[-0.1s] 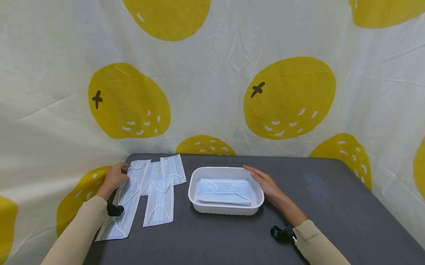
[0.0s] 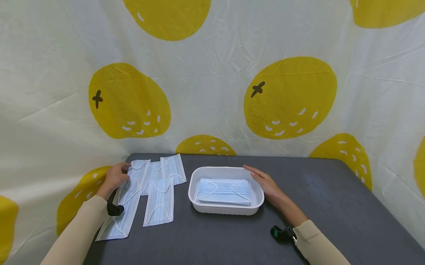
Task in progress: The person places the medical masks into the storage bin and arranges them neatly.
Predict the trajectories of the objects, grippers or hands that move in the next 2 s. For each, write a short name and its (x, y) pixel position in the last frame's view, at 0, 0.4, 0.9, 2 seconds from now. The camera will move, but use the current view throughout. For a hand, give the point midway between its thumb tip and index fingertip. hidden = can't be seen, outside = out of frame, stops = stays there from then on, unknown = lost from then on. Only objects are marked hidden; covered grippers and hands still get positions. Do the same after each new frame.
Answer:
light blue medical mask: (135, 175) (137, 174) (135, 173) (133, 154)
left hand: (132, 173) (133, 171) (134, 172) (129, 153)

